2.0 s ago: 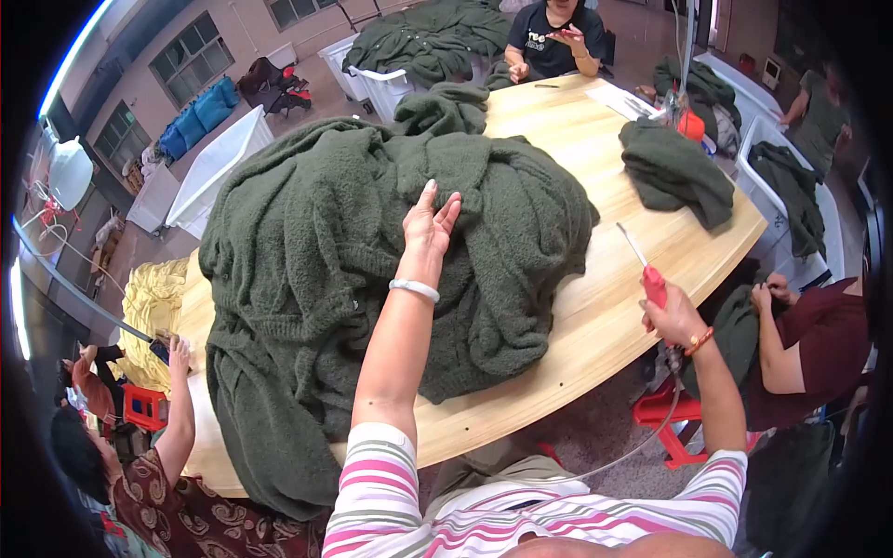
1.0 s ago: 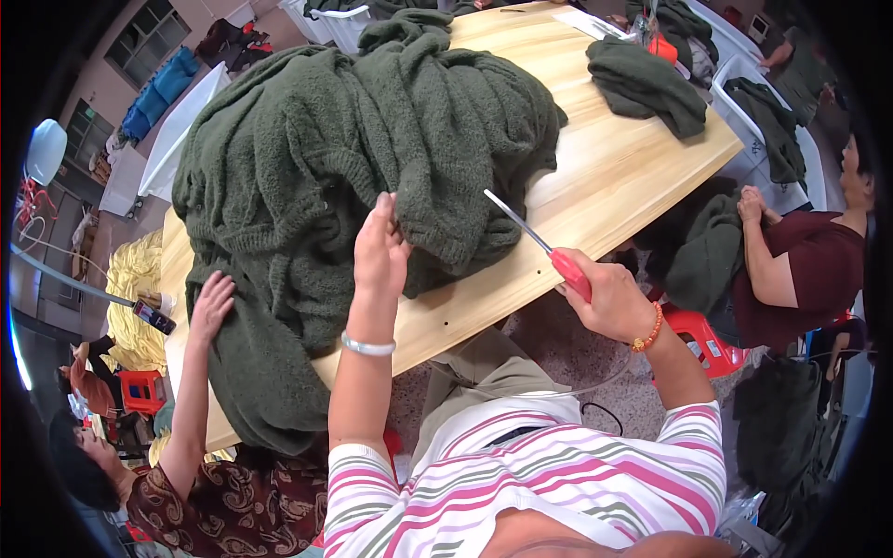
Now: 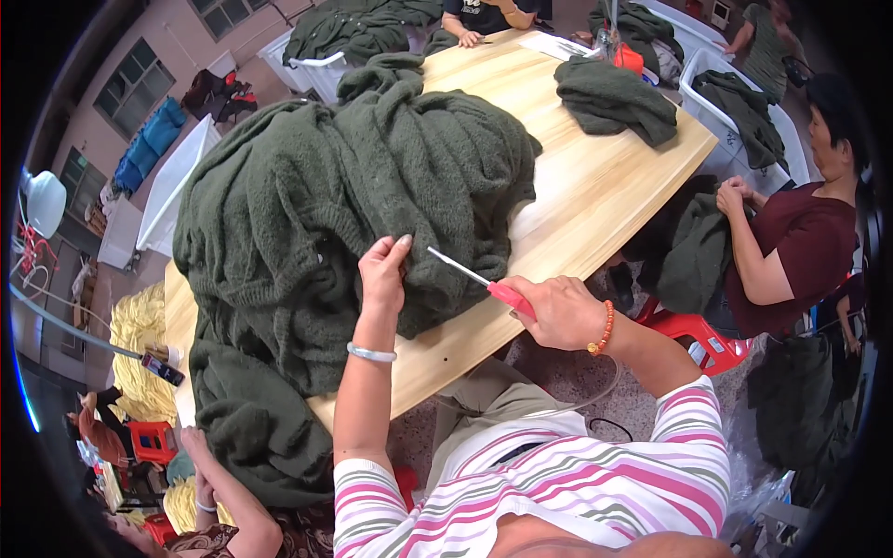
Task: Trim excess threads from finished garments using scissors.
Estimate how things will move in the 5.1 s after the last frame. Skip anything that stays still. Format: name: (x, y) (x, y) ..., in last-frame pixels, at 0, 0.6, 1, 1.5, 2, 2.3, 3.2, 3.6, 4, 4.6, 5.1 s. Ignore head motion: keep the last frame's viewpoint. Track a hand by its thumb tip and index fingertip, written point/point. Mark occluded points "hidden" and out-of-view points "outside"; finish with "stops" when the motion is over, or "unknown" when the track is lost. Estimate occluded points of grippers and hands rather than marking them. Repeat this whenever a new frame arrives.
red-handled thread trimming tool with hose: (507, 296) (488, 273) (482, 272) (487, 249) (484, 249) (489, 266) (524, 279) (542, 272) (568, 257) (549, 255) (510, 184)
dark green buttoned cardigan: (405, 202) (391, 191) (385, 185) (385, 188) (391, 183) (392, 188) (360, 199) (367, 187) (403, 186) (385, 184) (390, 186)
left hand: (405, 236)/(401, 245) (383, 207)/(381, 207) (396, 213)/(392, 211) (386, 176)/(387, 172) (391, 193)/(391, 190) (400, 197)/(408, 197) (316, 195)/(311, 204) (313, 121)/(305, 121) (458, 242)/(453, 238) (370, 135)/(353, 125) (435, 149)/(427, 133)
right hand: (521, 309)/(508, 286) (501, 290)/(489, 262) (497, 290)/(488, 264) (499, 267)/(493, 242) (499, 267)/(494, 246) (504, 283)/(498, 260) (534, 296)/(527, 275) (547, 292)/(539, 265) (568, 276)/(565, 251) (551, 273)/(546, 248) (517, 204)/(517, 186)

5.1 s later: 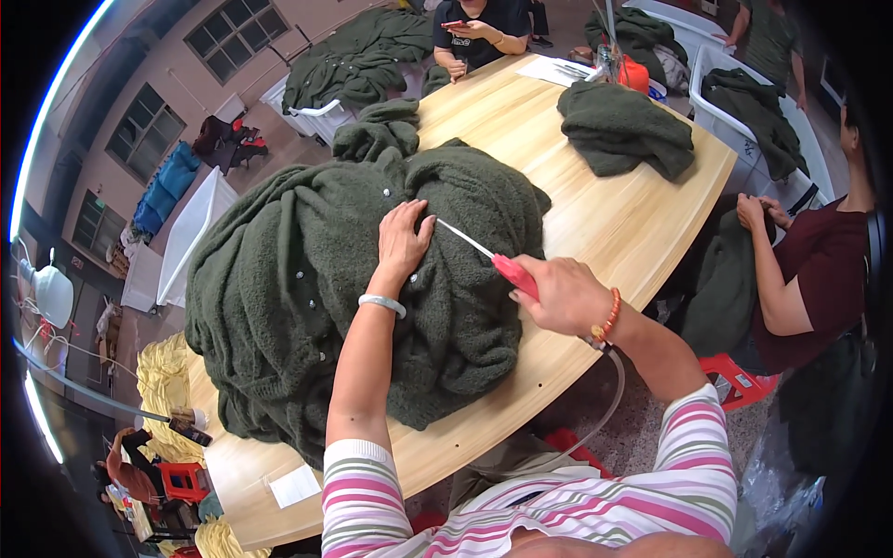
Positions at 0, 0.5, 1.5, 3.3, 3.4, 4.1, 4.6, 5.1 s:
red-handled thread trimming tool with hose: (511, 271) (487, 269) (521, 335) (502, 287) (501, 285) (504, 348) (532, 344) (547, 337)
dark green buttoned cardigan: (391, 265) (386, 262) (383, 277) (373, 271) (374, 270) (378, 282) (380, 284) (342, 291)
left hand: (434, 220)/(423, 202) (387, 205)/(373, 193) (441, 299)/(434, 286) (395, 195)/(376, 183) (400, 191)/(382, 178) (416, 307)/(419, 269) (416, 340)/(377, 297) (340, 332)/(329, 322)
right hand: (519, 295)/(519, 271) (499, 292)/(500, 272) (538, 352)/(535, 334) (509, 312)/(504, 283) (510, 310)/(506, 281) (521, 360)/(515, 342) (534, 370)/(533, 343) (549, 361)/(542, 329)

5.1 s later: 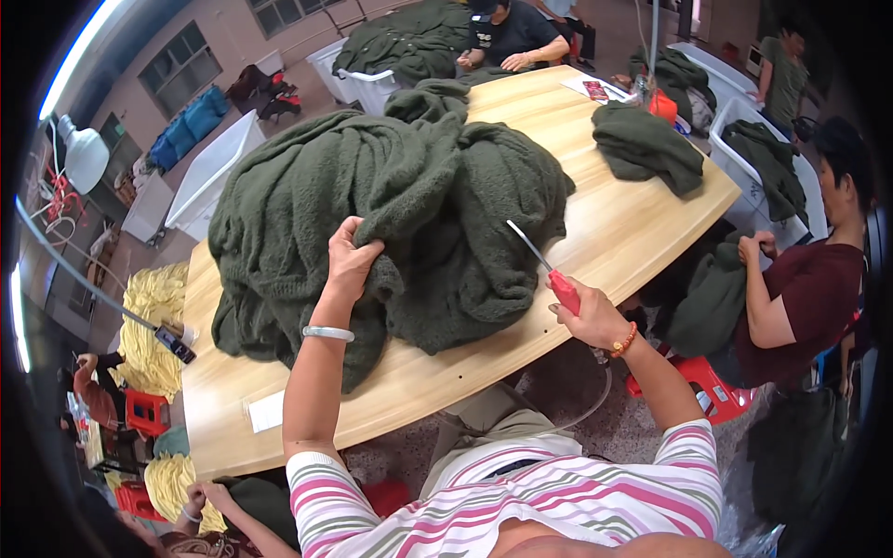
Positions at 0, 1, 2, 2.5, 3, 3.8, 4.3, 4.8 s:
red-handled thread trimming tool with hose: (561, 287) (534, 292) (574, 262) (581, 271) (544, 283) (471, 235) (512, 236) (518, 192)
dark green buttoned cardigan: (398, 202) (230, 364) (250, 403) stops
dark green buttoned cardigan: (488, 237) (488, 237) (480, 214) (490, 217) (492, 235) (426, 234) (430, 260) (451, 256)
left hand: (382, 241)/(376, 229) (64, 384)/(64, 362) (490, 319)/(506, 282) (400, 252)/(404, 239) (378, 313)/(375, 279) (451, 412)/(448, 386) (400, 307)/(373, 296) (477, 364)/(437, 332)
right hand: (560, 309)/(557, 281) (531, 312)/(526, 287) (559, 276)/(562, 260) (572, 289)/(578, 280) (545, 309)/(541, 307) (480, 255)/(481, 242) (507, 265)/(502, 234) (504, 214)/(513, 211)

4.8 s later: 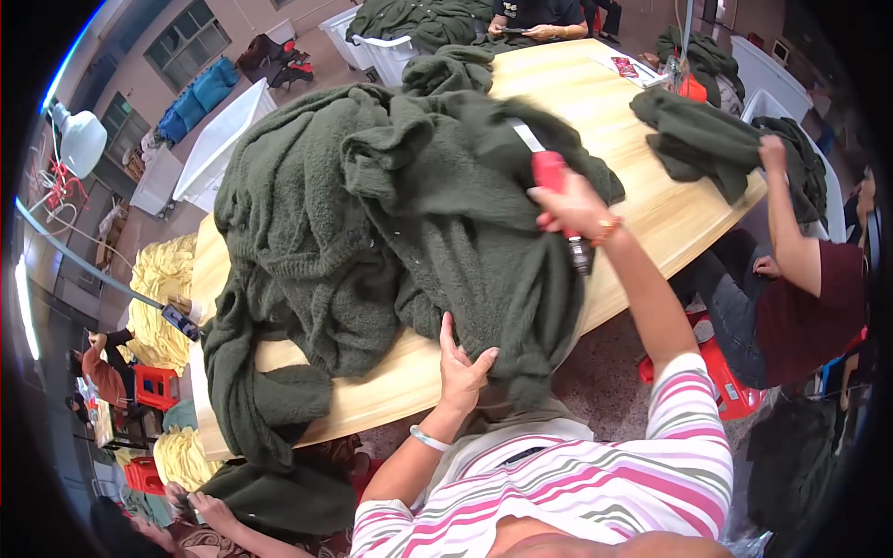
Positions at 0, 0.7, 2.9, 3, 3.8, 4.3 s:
red-handled thread trimming tool with hose: (547, 170) (484, 259) (634, 261) (634, 263) (608, 296) (617, 308)
dark green buttoned cardigan: (474, 237) (495, 224) (525, 219) stops
left hand: (498, 351)/(455, 315) (414, 252)/(403, 244) (544, 227)/(539, 192) (542, 225)/(537, 191) (547, 225)/(543, 212) (542, 222)/(541, 229)
right hand: (532, 194)/(541, 190) (489, 285)/(484, 270) (625, 282)/(624, 252) (625, 284)/(623, 254) (603, 315)/(606, 285) (612, 323)/(616, 296)

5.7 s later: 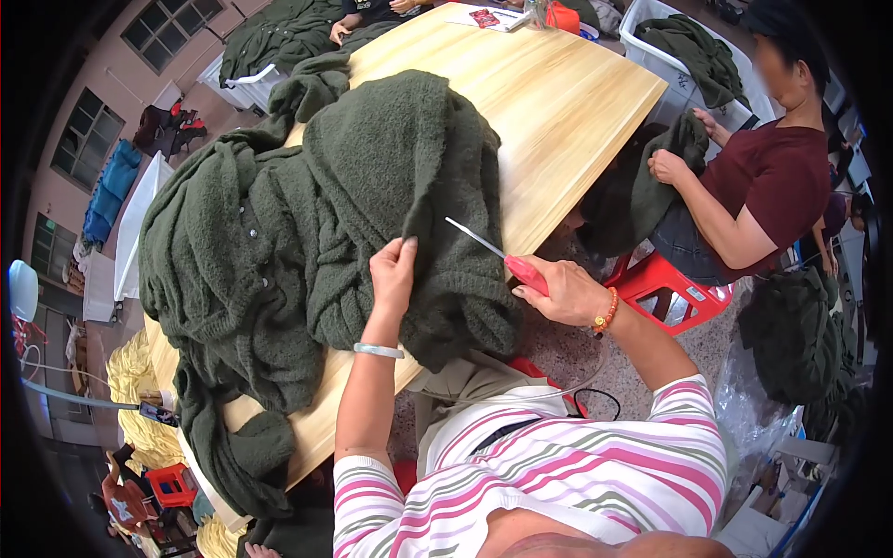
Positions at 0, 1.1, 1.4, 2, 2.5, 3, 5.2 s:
red-handled thread trimming tool with hose: (522, 271) (504, 289) (529, 282) (505, 315) (496, 327) (505, 313) (484, 162)
dark green buttoned cardigan: (412, 209) (403, 213) (409, 213) (402, 222) (403, 223) (406, 218) (371, 196)
left hand: (416, 238)/(419, 245) (404, 244)/(412, 245) (425, 276)/(409, 260) (407, 278)/(410, 275) (415, 279)/(400, 297) (410, 280)/(409, 286) (180, 89)/(202, 79)
right hand: (521, 291)/(518, 262) (507, 312)/(504, 286) (530, 303)/(526, 273) (512, 335)/(503, 307) (506, 348)/(494, 318) (511, 334)/(502, 304) (480, 176)/(485, 158)

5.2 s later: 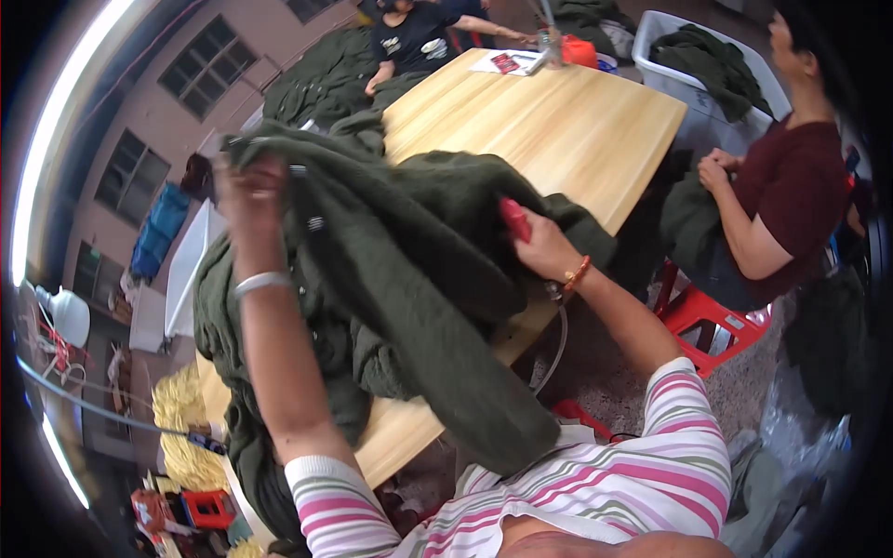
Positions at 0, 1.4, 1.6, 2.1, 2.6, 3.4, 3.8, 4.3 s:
red-handled thread trimming tool with hose: (515, 219) (458, 303) (445, 299) (417, 275) (407, 260) (407, 257) (406, 249) (384, 264)
dark green buttoned cardigan: (412, 258) (444, 270) (442, 265) (428, 265) (431, 263) (432, 262) (431, 261) (436, 250)
left hand: (234, 160)/(253, 151) (379, 265)/(372, 259) (381, 266)/(376, 262) (368, 260)/(362, 267) (370, 247)/(364, 240) (360, 240)/(354, 239) (363, 239)/(363, 230) (351, 244)/(349, 241)
right hand: (511, 233)/(516, 215) (465, 323)/(463, 298) (455, 317)/(456, 295) (428, 293)/(429, 273) (421, 277)/(429, 261) (422, 273)/(431, 259) (418, 266)/(427, 251) (423, 280)/(422, 274)

